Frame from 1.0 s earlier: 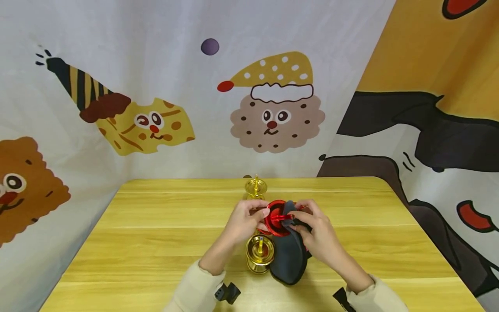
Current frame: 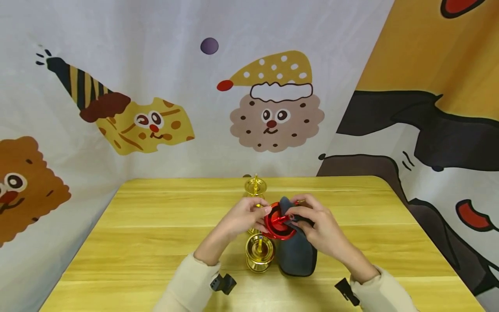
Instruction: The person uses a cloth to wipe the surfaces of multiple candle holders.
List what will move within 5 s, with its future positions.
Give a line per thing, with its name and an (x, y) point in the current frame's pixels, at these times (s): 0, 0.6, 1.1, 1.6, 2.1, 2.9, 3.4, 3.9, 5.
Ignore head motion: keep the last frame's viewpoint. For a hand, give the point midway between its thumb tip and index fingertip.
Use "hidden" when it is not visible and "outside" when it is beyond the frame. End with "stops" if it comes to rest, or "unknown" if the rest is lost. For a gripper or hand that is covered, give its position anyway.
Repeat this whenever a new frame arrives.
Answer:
red candle holder: (278, 221) (279, 209) (276, 204) (277, 205) (280, 205) (274, 216) (278, 207) (278, 206) (277, 203)
dark gray cloth: (297, 248) (286, 251) (284, 251) (287, 247) (287, 253) (290, 246) (293, 241) stops
left hand: (274, 211) (271, 209) (269, 207) (274, 207) (275, 204) (269, 199) (280, 213) (279, 212) (282, 209)
right hand: (293, 219) (288, 222) (287, 221) (289, 217) (286, 219) (295, 217) (301, 208) (300, 206) (295, 207)

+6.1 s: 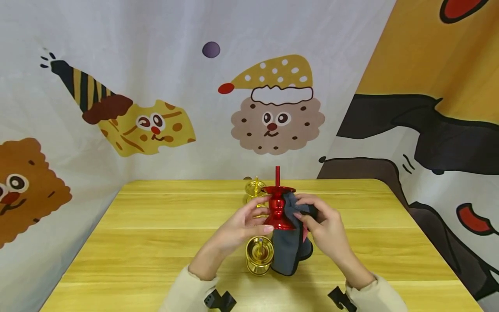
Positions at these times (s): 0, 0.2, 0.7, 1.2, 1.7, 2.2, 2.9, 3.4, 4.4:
red candle holder: (278, 206) (278, 207) (277, 207) (275, 213) (277, 216) (277, 220) (248, 205) (225, 215) (229, 221)
dark gray cloth: (290, 237) (290, 239) (291, 239) (289, 244) (291, 245) (292, 248) (300, 244) (324, 249) (340, 239)
left hand: (276, 213) (279, 211) (276, 213) (279, 218) (272, 218) (279, 211) (240, 198) (219, 211) (222, 217)
right hand: (297, 211) (297, 212) (294, 215) (288, 220) (297, 221) (296, 224) (316, 221) (348, 222) (353, 218)

